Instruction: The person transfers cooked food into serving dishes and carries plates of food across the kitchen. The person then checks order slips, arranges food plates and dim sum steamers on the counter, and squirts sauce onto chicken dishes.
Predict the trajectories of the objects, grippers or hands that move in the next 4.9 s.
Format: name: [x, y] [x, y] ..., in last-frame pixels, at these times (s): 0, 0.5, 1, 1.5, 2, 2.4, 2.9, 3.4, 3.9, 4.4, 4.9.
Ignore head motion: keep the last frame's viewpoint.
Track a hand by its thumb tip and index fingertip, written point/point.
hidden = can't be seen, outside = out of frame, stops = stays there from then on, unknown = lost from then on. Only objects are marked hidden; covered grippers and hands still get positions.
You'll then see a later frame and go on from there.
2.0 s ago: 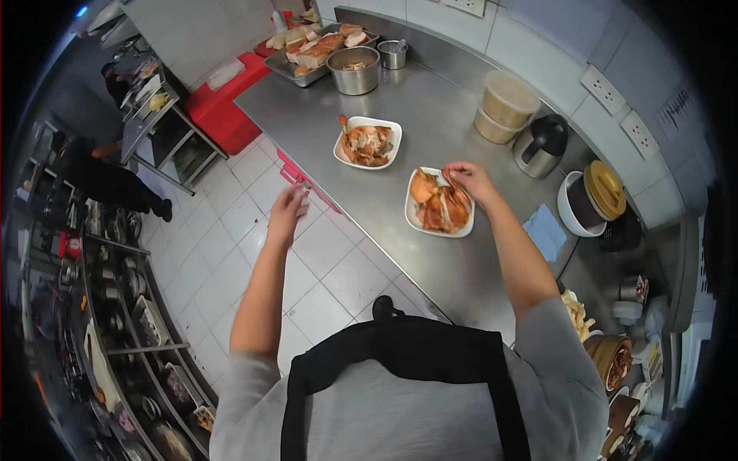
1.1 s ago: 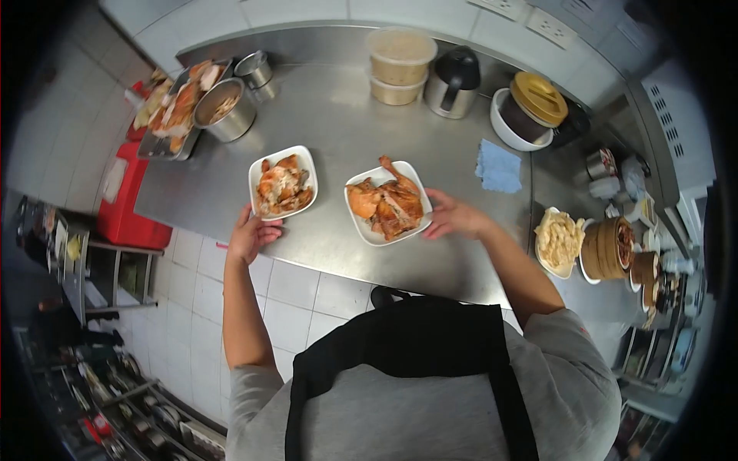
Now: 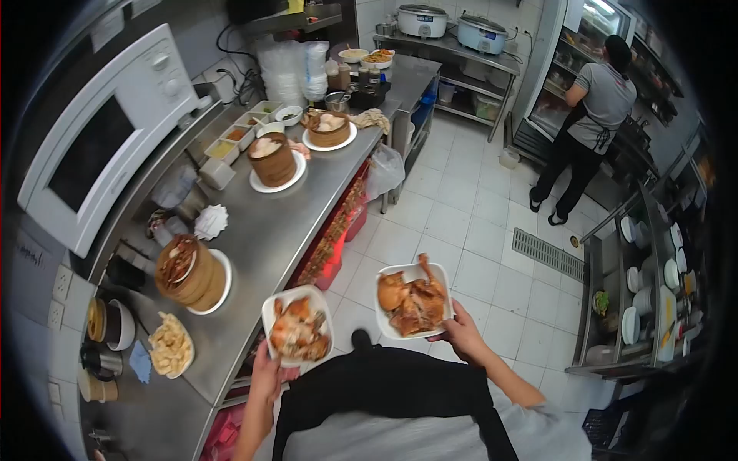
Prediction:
white square dish of chopped roast chicken: [297, 326] [421, 156] [420, 92] [397, 83] [402, 65] [400, 64] [400, 64] [400, 64] [400, 70] [398, 77] [398, 77]
white square dish of golden roast chicken: [413, 301] [495, 190] [487, 109] [427, 62] [413, 60] [415, 61] [414, 61] [414, 60] [414, 50] stops
left hand: [283, 353]/[277, 337] [406, 160]/[402, 154] [421, 94]/[414, 94] [403, 82]/[396, 83] [407, 59]/[401, 53] [410, 54]/[408, 53] [408, 57]/[406, 53] [410, 59]/[405, 53] [417, 54]/[414, 51] [410, 74]/[409, 71] [388, 65]/[387, 61]
right hand: [443, 322]/[441, 296] [508, 216]/[510, 206] [500, 121]/[500, 118] [438, 65]/[436, 62] [418, 52]/[417, 53] [410, 55]/[409, 54] [409, 57]/[407, 56] [409, 56]/[406, 55] [392, 33]/[390, 34] [327, 71]/[313, 73] [321, 58]/[309, 58]

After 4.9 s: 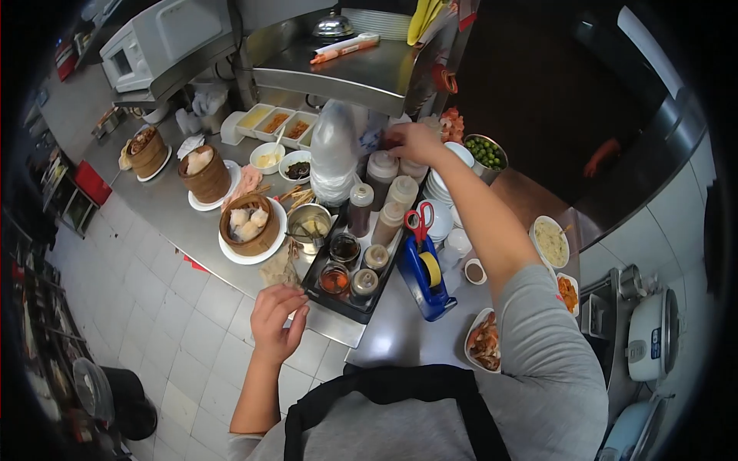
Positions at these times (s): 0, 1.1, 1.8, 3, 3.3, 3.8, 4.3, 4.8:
large squeeze bottle of dark sauce: [413, 165] [545, 339] [515, 355] [565, 378] [558, 377] [560, 379] [540, 226] [415, 165]
left hand: [305, 305]/[303, 300] [517, 349]/[521, 352] [447, 351]/[452, 346] [455, 341]/[460, 335] unknown
right hand: [390, 158]/[387, 139] [539, 354]/[570, 316] [518, 378]/[530, 345] [559, 394]/[576, 371] [555, 395]/[570, 371] [555, 395]/[569, 373] [537, 234]/[554, 206] [406, 178]/[423, 146]

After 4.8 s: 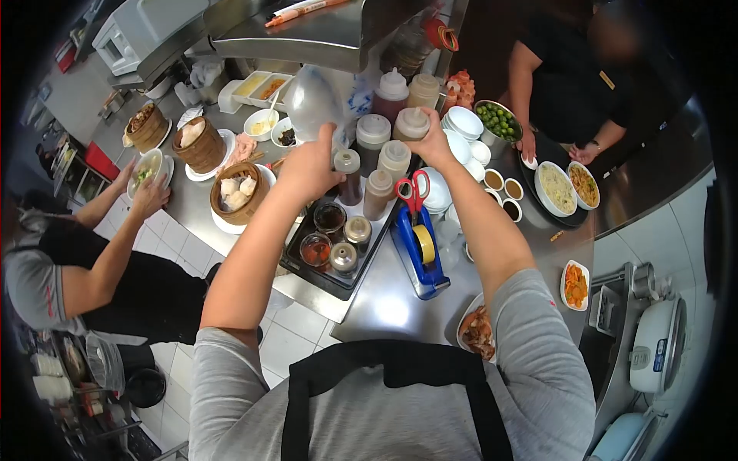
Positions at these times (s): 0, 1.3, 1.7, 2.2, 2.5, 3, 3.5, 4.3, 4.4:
slim squeeze bottle of reddish-brown sauce: [348, 176] [522, 360] [521, 347] [566, 383] [571, 375] [563, 363] [359, 144] [351, 171] [351, 171]
left hand: [338, 177]/[334, 127] [445, 340]/[451, 307] [441, 346]/[445, 314] [441, 339]/[445, 311] [450, 342]/[456, 316] [419, 345]/[426, 316] [288, 344]/[282, 314] [252, 222]/[244, 222] [231, 230]/[224, 231]
right hand: [399, 143]/[420, 109] [530, 382]/[533, 359] [523, 373]/[533, 349] [562, 397]/[573, 377] [564, 391]/[576, 374] [565, 366]/[573, 342] [345, 163]/[361, 124] [376, 248]/[379, 241] [385, 292]/[381, 285]

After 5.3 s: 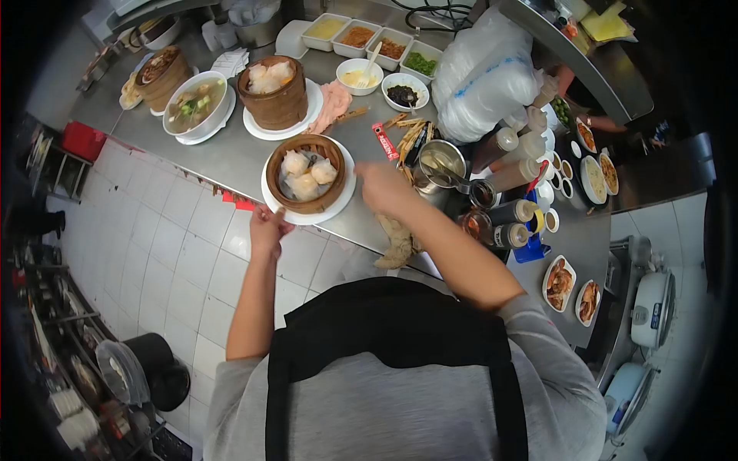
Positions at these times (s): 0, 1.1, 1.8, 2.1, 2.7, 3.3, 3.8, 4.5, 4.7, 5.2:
single bamboo dumpling steamer on a white plate: [307, 175] [311, 180] [307, 194] [305, 196] [307, 180] [308, 178] [309, 179] [288, 201] [294, 223] [437, 303]
wooden clothespin: hidden hidden hidden hidden hidden hidden [365, 107] [638, 258] [602, 272] [578, 277]
wooden clothespin: hidden hidden hidden hidden hidden hidden hidden [653, 255] [614, 273] [606, 296]
left hand: [282, 207]/[275, 207] [302, 219]/[290, 215] [292, 238]/[282, 232] [285, 237]/[277, 231] [284, 220]/[277, 216] [286, 216]/[279, 212] [284, 216]/[279, 211] [270, 238]/[261, 228] [282, 266]/[270, 255] [445, 361]/[424, 337]
right hand: [370, 182]/[360, 175] [344, 168]/[342, 146] [369, 189]/[376, 157] [386, 134]/[416, 120] [406, 132]/[408, 131] [373, 107]/[376, 106] [362, 110]/[361, 102] [649, 252]/[652, 240] [607, 269]/[610, 266] [597, 286]/[599, 285]

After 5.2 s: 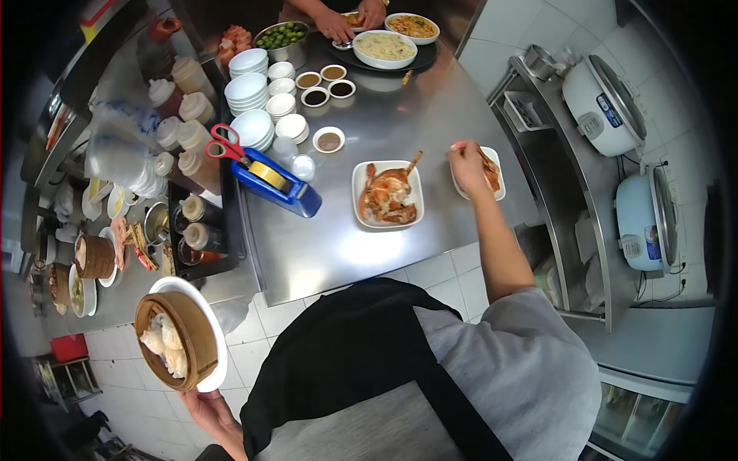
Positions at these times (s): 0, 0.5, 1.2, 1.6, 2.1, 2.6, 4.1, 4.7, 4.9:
white square dish of golden roast chicken: [484, 174] [484, 174] [484, 174] [433, 127] [404, 107] stops
single bamboo dumpling steamer on a white plate: [178, 338] [313, 265] [432, 225] [473, 194] [483, 125] [450, 95] stops
wooden clothespin: [460, 153] [487, 179] [491, 148] [443, 99] [413, 79] [413, 79] hidden hidden hidden
left hand: [189, 382]/[174, 368] [290, 312]/[275, 299] [427, 269]/[412, 263] [463, 228]/[449, 224] [467, 147]/[455, 143] [399, 171]/[397, 168] [271, 437]/[264, 436] [155, 416]/[160, 411] [126, 379]/[124, 376]
right hand: [450, 150]/[456, 145] [501, 182]/[497, 174] [496, 181]/[495, 174] [456, 135]/[447, 130] [506, 135]/[498, 132] [478, 106]/[475, 104] [69, 336]/[63, 322] unknown

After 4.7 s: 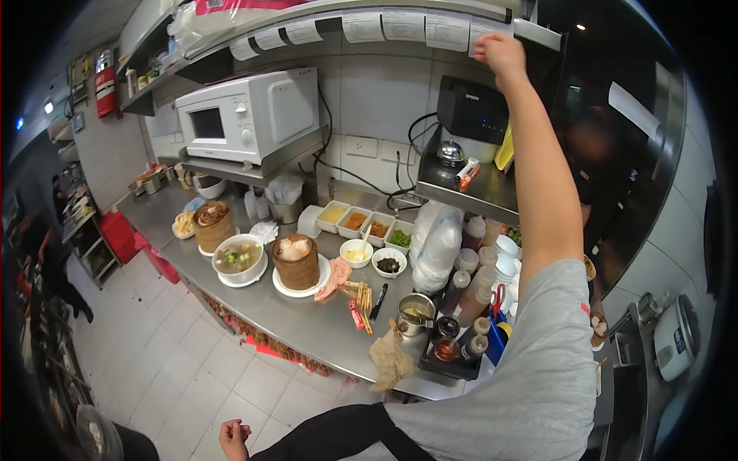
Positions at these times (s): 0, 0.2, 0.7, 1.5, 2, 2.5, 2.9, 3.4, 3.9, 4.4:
white paper order slip: [489, 38] [443, 27] [216, 217] hidden hidden hidden hidden hidden hidden hidden
white printed order slip: hidden hidden hidden [467, 36] [337, 243] [311, 311] [312, 316] [313, 317] [313, 318] [392, 153]
left hand: [235, 425]/[241, 424] [240, 371]/[237, 366] [232, 236]/[234, 229] [254, 223]/[256, 216] [238, 220]/[237, 217] [293, 324]/[295, 316] [293, 327]/[297, 318] [288, 322]/[293, 312] [297, 321]/[305, 313] [279, 319]/[278, 305]
right hand: [483, 42]/[472, 38] [454, 34]/[458, 32] [243, 266]/[240, 248] [472, 48]/[477, 38] [336, 259]/[341, 247] [315, 324]/[317, 313] [316, 324]/[318, 314] [316, 325]/[319, 315] [316, 325]/[319, 315] [414, 178]/[405, 166]

